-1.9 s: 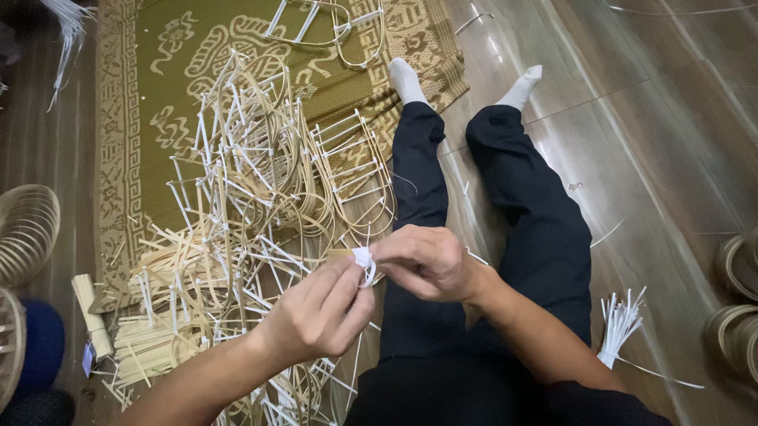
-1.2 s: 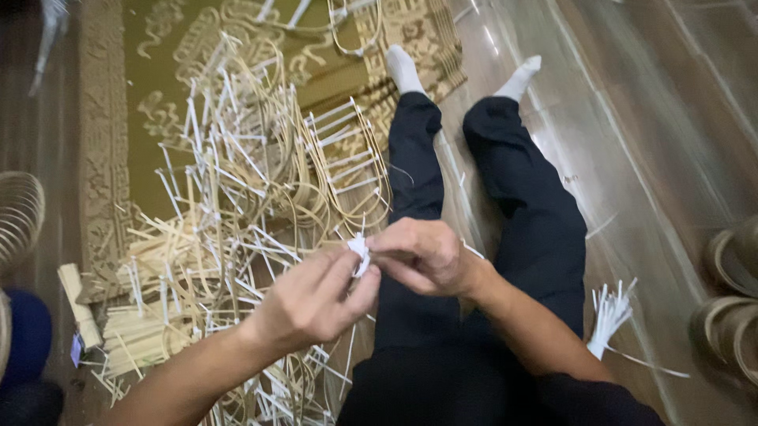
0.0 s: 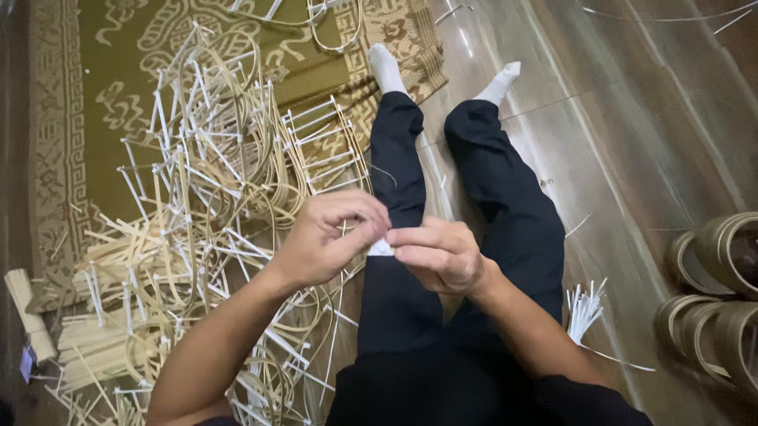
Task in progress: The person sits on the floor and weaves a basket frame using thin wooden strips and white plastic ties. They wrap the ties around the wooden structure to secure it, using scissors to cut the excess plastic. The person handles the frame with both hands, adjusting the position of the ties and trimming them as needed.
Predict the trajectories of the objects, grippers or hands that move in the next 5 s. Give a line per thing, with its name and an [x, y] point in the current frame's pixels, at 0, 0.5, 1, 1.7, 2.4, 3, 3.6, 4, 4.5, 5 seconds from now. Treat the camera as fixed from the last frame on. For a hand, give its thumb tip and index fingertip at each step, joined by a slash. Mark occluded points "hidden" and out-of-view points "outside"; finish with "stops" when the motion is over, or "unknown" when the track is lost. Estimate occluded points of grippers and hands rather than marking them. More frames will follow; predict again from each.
U-shaped bamboo frame with white crossbars: [380, 248] [403, 278] [397, 255] [399, 239] [393, 244] [297, 206] [221, 305] [314, 373] [321, 383] [313, 371]
white plastic tie: [380, 247] [394, 273] [375, 230] [386, 239] [382, 237] [104, 164] [397, 262] [428, 310] stops
left hand: [375, 226]/[378, 231] [389, 299]/[382, 279] [371, 250]/[370, 233] [369, 251]/[373, 231] [367, 255]/[365, 228] [120, 182]/[137, 181] [394, 261]/[408, 257] [424, 310]/[429, 295] [426, 317]/[432, 312] [417, 335]/[426, 326]
right hand: [399, 250]/[403, 252] [432, 275]/[432, 275] [404, 236]/[400, 208] [383, 256]/[379, 276] [373, 259]/[371, 280] [490, 278]/[473, 283] [406, 265]/[396, 250] [429, 311]/[422, 300] [430, 324]/[420, 311] [435, 321]/[420, 302]

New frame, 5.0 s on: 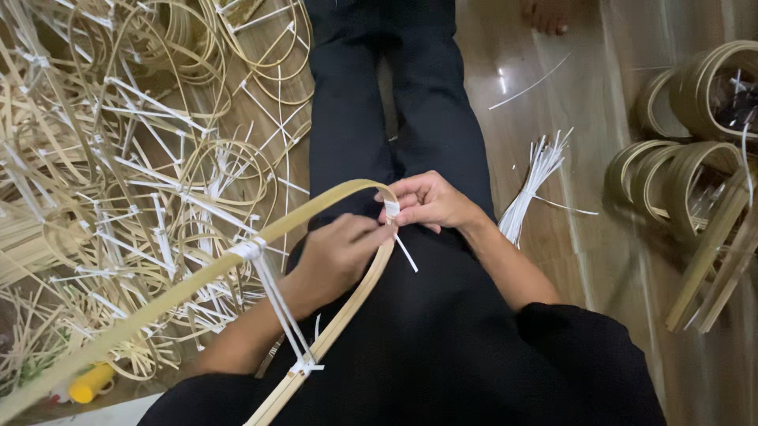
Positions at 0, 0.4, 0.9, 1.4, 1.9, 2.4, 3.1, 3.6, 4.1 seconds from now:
U-shaped bamboo frame with white crossbars: [261, 296] [264, 295] [264, 295] [262, 298] [263, 301] [260, 302] [272, 270] [282, 255] [255, 301]
left hand: [378, 242]/[388, 232] [394, 251]/[394, 245] [376, 235]/[375, 228] [385, 241]/[385, 232] [391, 239]/[392, 227] [390, 237]/[391, 223] [390, 249]/[391, 241] [390, 253]/[393, 244] [387, 246]/[392, 237]
right hand: [397, 217]/[380, 197] [396, 221]/[375, 189] [396, 225]/[372, 191] [396, 225]/[374, 194] [395, 227]/[373, 198] [395, 230]/[373, 200] [401, 229]/[381, 199] [400, 237]/[377, 207] [393, 236]/[374, 208]

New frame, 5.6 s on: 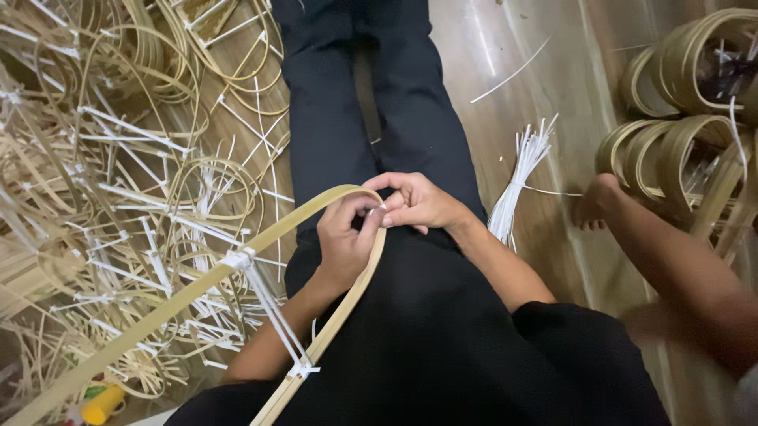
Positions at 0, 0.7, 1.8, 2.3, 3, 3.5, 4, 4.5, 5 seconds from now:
U-shaped bamboo frame with white crossbars: [261, 305] [254, 316] [283, 303] [231, 132] [360, 153] [346, 153] [347, 150] [341, 144] [340, 149]
black scissors: hidden hidden [508, 224] [508, 224] [519, 212] [527, 204] [502, 253] [495, 237] [508, 239]
white plastic tie: [379, 208] [371, 208] [364, 192] [404, 197] [459, 204] [458, 205] [461, 203] [465, 199] [464, 190]
left hand: [379, 209]/[376, 203] [341, 182]/[338, 184] [356, 174]/[359, 164] [335, 45]/[330, 49] [458, 224]/[453, 214] [448, 223]/[451, 214] [445, 220]/[444, 217] [446, 221]/[446, 219] [278, 203]/[286, 178]
right hand: [383, 219]/[363, 190] [374, 216]/[359, 186] [377, 202]/[361, 163] [426, 23]/[412, 25] [479, 212]/[486, 213] [509, 220]/[520, 218] [493, 275]/[491, 285] [496, 236]/[499, 259] [505, 243]/[501, 253]

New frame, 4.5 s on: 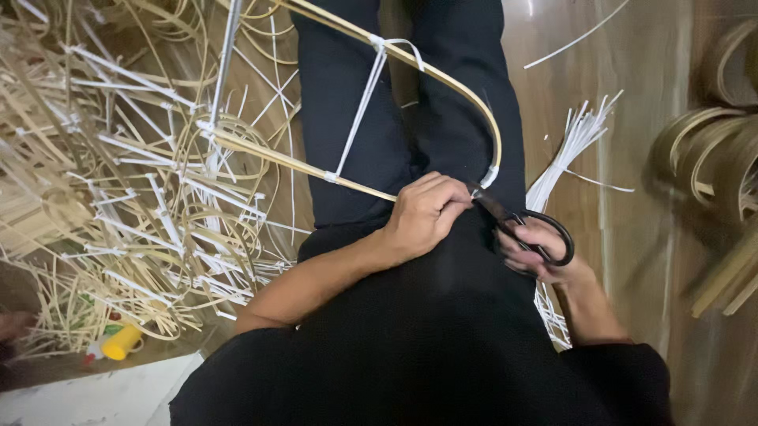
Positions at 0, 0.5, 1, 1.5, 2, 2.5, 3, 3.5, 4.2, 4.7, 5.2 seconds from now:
U-shaped bamboo frame with white crossbars: [353, 109] [351, 114] [369, 106] [106, 119] [125, 214] [179, 126] [243, 133] [238, 96] [279, 110] [122, 70] [99, 116]
black scissors: [521, 227] [537, 228] [544, 217] [444, 192] [355, 233] [360, 196] [368, 193] [441, 139] [425, 158] [503, 126] [373, 252]
white plastic tie: [488, 179] [488, 169] [518, 88] outside outside outside outside outside outside hidden hidden
left hand: [465, 203]/[465, 201] [280, 172]/[289, 145] [309, 169]/[311, 167] [130, 183]/[178, 183] [135, 201]/[181, 215] [201, 158]/[208, 192] [243, 156]/[240, 191] [189, 153]/[209, 191] [214, 152]/[238, 196] [184, 156]/[178, 130] [135, 127]/[115, 107]
right hand: [520, 223]/[520, 248] [529, 232]/[522, 241] [523, 225]/[522, 219] [419, 179]/[423, 166] [356, 236]/[357, 204] [388, 193]/[386, 158] [384, 185]/[399, 170] [440, 135]/[469, 129] [432, 151]/[456, 134] [467, 124]/[487, 121] [357, 271]/[351, 265]

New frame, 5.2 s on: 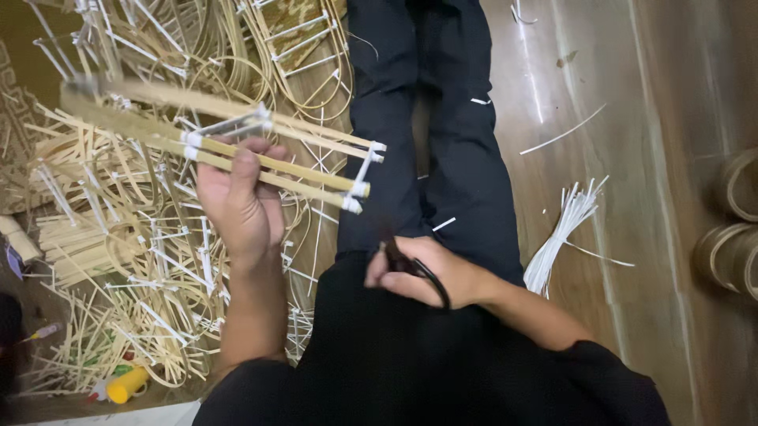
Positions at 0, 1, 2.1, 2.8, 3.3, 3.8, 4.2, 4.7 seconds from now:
U-shaped bamboo frame with white crossbars: [225, 140] [223, 201] [356, 113] [362, 172] [358, 262] [413, 270] [379, 249] [345, 240]
black scissors: [403, 260] [379, 220] [500, 226] [508, 224] [515, 222] stops
white plastic tie: hidden hidden hidden [293, 117] [313, 279] [359, 311] [303, 288] [248, 258]
left hand: [244, 150]/[230, 137] [269, 179]/[240, 169] [285, 206]/[297, 205] [288, 209]/[316, 219] [238, 282]/[255, 287] [317, 300]/[322, 304] [296, 290]/[284, 293] [258, 278]/[261, 285]
right hand: [385, 283]/[379, 279] [366, 232]/[367, 247] [505, 233]/[510, 235] [490, 208]/[539, 99] [462, 283]/[452, 222] [586, 159]/[581, 155] [536, 186]/[535, 184] [590, 234]/[592, 231]

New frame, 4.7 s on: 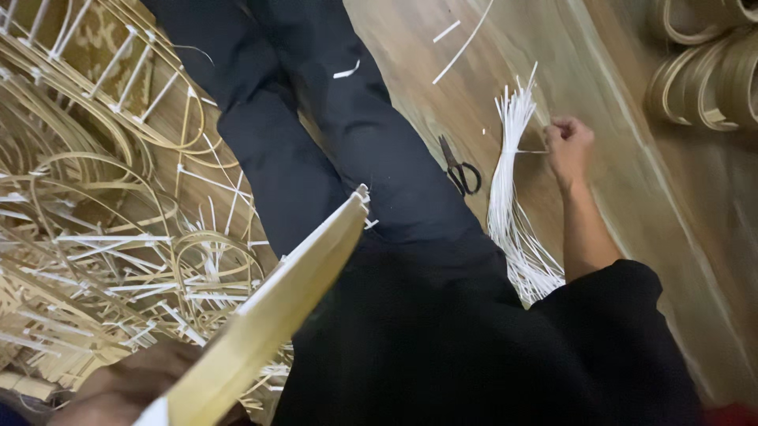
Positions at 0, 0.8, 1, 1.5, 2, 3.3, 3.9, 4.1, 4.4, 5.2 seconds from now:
U-shaped bamboo frame with white crossbars: [267, 314] [166, 230] [157, 234] [163, 236] [162, 231] [157, 237] [151, 214] [99, 243] [126, 223] [151, 240]
white plastic tie: [154, 415] hidden hidden hidden [8, 358] [37, 318] [189, 199] [118, 213] [129, 199] [210, 203]
white plastic tie: hidden hidden hidden hidden hidden [505, 159] [320, 154] [220, 313] [258, 272] [235, 302]
left hand: outside/[190, 425] [66, 416]/[98, 425] [56, 421]/outside [63, 407]/[111, 409] [46, 416]/[101, 383] [69, 390]/[131, 360] [171, 319]/[197, 291] [103, 364]/[158, 290] [130, 300]/[171, 286] [193, 301]/[218, 283]
right hand: [549, 127]/[550, 123] [496, 164]/[513, 145] [509, 150]/[524, 137] [509, 156]/[523, 143] [502, 158]/[517, 146] [497, 155]/[500, 155] [436, 231]/[419, 227] [315, 330]/[331, 314] [346, 283]/[358, 274] [245, 335]/[266, 322]

